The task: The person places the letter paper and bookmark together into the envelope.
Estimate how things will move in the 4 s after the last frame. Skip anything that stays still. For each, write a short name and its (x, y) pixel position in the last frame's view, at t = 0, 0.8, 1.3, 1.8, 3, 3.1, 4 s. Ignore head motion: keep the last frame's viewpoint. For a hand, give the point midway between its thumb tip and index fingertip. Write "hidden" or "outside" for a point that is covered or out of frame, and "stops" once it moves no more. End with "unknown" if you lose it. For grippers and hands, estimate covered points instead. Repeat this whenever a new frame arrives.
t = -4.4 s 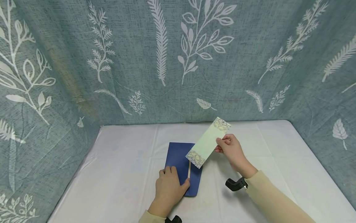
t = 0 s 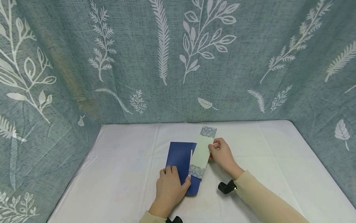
pale green letter paper with patterned ends: (202, 152) (206, 147) (203, 148) (200, 152) (195, 165) (195, 165) (190, 166)
right hand: (203, 143) (207, 138) (203, 139) (201, 141) (194, 158) (194, 158) (184, 157)

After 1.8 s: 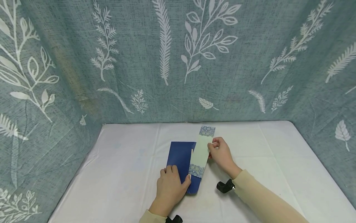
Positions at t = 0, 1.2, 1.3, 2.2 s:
pale green letter paper with patterned ends: (201, 152) (196, 165) (196, 165) (190, 166)
right hand: (202, 142) (195, 158) (195, 158) (185, 157)

